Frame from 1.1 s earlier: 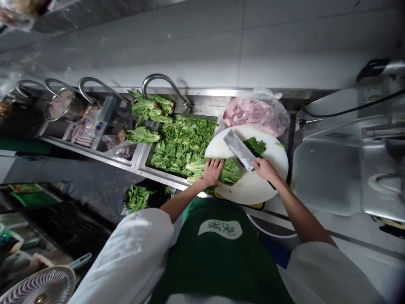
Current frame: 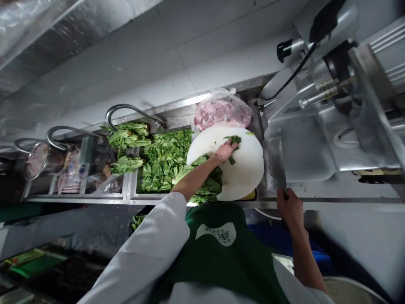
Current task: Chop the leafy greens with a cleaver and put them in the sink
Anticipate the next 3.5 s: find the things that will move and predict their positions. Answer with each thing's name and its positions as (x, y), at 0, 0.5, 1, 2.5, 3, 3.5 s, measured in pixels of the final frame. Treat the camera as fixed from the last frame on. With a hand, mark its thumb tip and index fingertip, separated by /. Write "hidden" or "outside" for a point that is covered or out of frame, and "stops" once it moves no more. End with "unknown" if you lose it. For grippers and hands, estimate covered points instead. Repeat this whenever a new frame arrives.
steel cleaver: (276, 167) (261, 168) (261, 170) hidden hidden hidden
handful of green leaf trimmings: (232, 144) (205, 135) (225, 139) hidden (107, 271) hidden
left hand: (231, 149)/(236, 145) (207, 140)/(209, 135) (225, 141)/(228, 131) unknown
right hand: (279, 190)/(278, 193) (269, 190)/(269, 193) (269, 189)/(270, 192) unknown

